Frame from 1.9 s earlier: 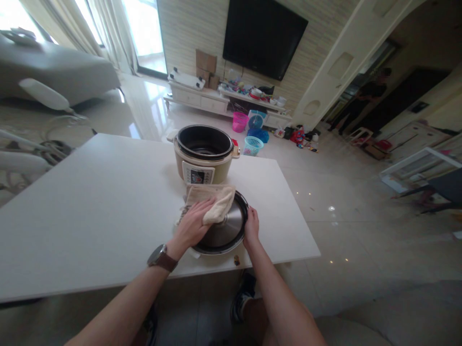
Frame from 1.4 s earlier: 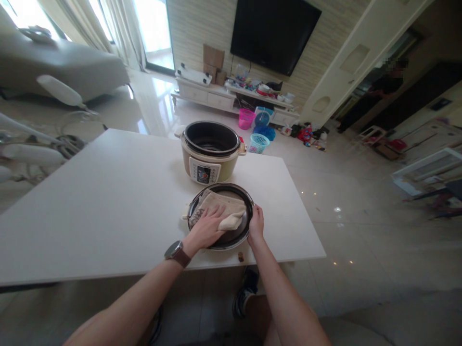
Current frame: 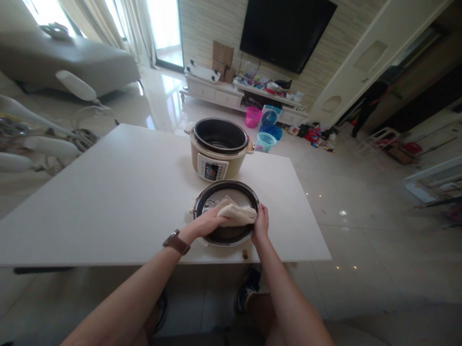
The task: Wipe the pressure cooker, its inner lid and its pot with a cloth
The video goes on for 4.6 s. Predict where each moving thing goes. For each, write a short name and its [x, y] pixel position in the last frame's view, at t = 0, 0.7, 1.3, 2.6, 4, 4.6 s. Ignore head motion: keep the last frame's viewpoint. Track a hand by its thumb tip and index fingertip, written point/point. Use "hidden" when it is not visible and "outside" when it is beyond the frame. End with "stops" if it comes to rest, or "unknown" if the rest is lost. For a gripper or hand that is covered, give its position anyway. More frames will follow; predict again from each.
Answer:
beige patterned cloth: [235, 212] [228, 200] hidden [234, 214] [236, 210] [232, 216]
left hand: [230, 217]/[233, 214] [231, 217]/[238, 204] unknown

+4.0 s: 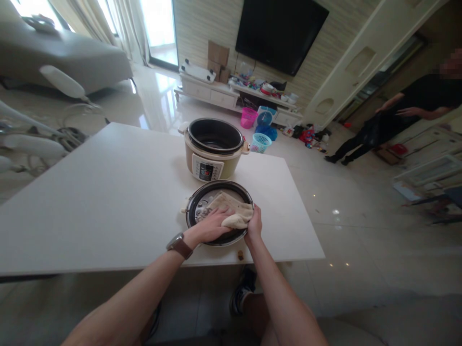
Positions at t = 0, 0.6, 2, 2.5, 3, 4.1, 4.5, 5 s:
beige patterned cloth: [231, 210] [227, 217] [228, 212] [216, 189] [226, 199] [214, 202] [224, 225] [223, 214]
left hand: [232, 228]/[240, 217] [225, 226]/[230, 222] [221, 215]/[225, 210] [221, 203]/[224, 192] [233, 213]/[235, 202] [216, 219]/[223, 209] [227, 242]/[235, 232] [205, 200]/[221, 202]

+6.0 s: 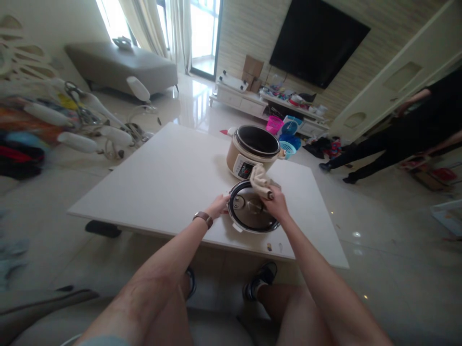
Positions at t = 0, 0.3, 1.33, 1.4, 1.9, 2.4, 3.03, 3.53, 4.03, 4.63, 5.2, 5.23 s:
beige patterned cloth: [263, 181] [251, 195] [261, 209] [260, 210] [323, 205] [314, 229] stops
round pressure cooker lid: [253, 207] [257, 205] [261, 210] [261, 210] [261, 211] [254, 211] [227, 203] [197, 164] [188, 154] stops
left hand: [235, 195]/[232, 198] [236, 195]/[232, 196] [241, 194]/[236, 196] [241, 195]/[236, 196] [244, 198]/[237, 194] [235, 203]/[228, 192] [203, 188]/[197, 182] [194, 175]/[185, 169] [195, 175]/[186, 172] [206, 177]/[200, 173] stops
right hand: [262, 195]/[261, 188] [251, 207]/[244, 195] [269, 222]/[260, 211] [267, 223]/[259, 213] [331, 203]/[324, 200] [327, 236]/[332, 240] [244, 213]/[247, 212] unknown

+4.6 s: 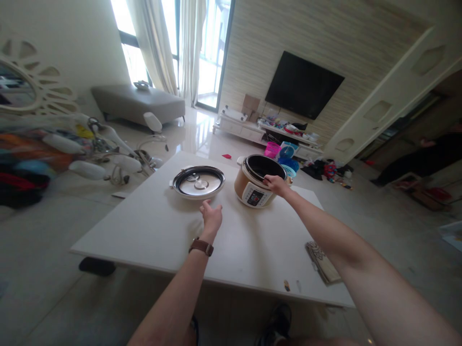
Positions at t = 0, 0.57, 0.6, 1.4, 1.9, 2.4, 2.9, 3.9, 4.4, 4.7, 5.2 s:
beige patterned cloth: [323, 263] [323, 263] [323, 263] [323, 263] [323, 263] [323, 263] [316, 253] [301, 227] [293, 221] [298, 226] [299, 224]
golden inner pot: [266, 170] [266, 168] [267, 167] [319, 250] [291, 256] [276, 246] [276, 245] [270, 234] stops
left hand: [218, 206]/[211, 202] [219, 206]/[213, 202] [219, 206]/[213, 202] [250, 211]/[252, 210] [280, 233]/[262, 238] [270, 224]/[252, 232] [267, 222]/[251, 231] [265, 213]/[250, 224] [263, 211]/[249, 222] stops
right hand: [263, 181]/[264, 184] [267, 176]/[268, 177] [269, 174]/[269, 175] [322, 223]/[321, 224] [292, 246]/[296, 242] [341, 248]/[346, 250] unknown

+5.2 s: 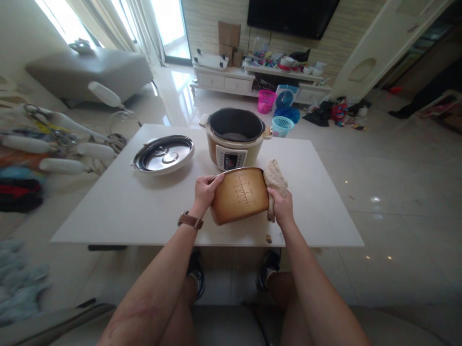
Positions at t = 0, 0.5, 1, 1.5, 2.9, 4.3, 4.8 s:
beige patterned cloth: [275, 181] [271, 186] [272, 185] [275, 186] [274, 184] [265, 197] [273, 191]
golden inner pot: [240, 195] [235, 198] [235, 195] [238, 195] [238, 195] [238, 202] [240, 206]
left hand: [223, 175]/[210, 189] [227, 176]/[213, 189] [228, 176]/[214, 188] [229, 177]/[215, 189] [227, 177]/[215, 189] [237, 179]/[229, 191] [224, 183]/[213, 203]
right hand: [268, 187]/[267, 182] [262, 192]/[263, 185] [264, 191]/[265, 185] [267, 192]/[267, 187] [266, 190]/[266, 184] [263, 198]/[269, 178] [263, 197]/[267, 179]

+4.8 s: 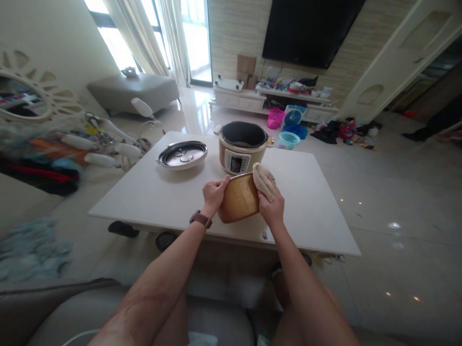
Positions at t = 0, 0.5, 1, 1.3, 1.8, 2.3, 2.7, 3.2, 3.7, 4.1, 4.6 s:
beige patterned cloth: [264, 181] [263, 185] [269, 184] [275, 184] [261, 182] [273, 183] [257, 182] [279, 185] stops
left hand: [228, 176]/[218, 193] [238, 174]/[227, 190] [238, 174]/[224, 189] [237, 172]/[223, 187] [237, 173]/[225, 188] [238, 173]/[226, 188] [237, 174]/[227, 188] [236, 175]/[222, 188] [239, 175]/[228, 188] stops
right hand: [259, 192]/[264, 177] [256, 200]/[258, 182] [265, 189]/[267, 180] [272, 186]/[271, 182] [256, 195]/[256, 180] [268, 188]/[268, 181] [251, 200]/[249, 184] [276, 186]/[275, 182] stops

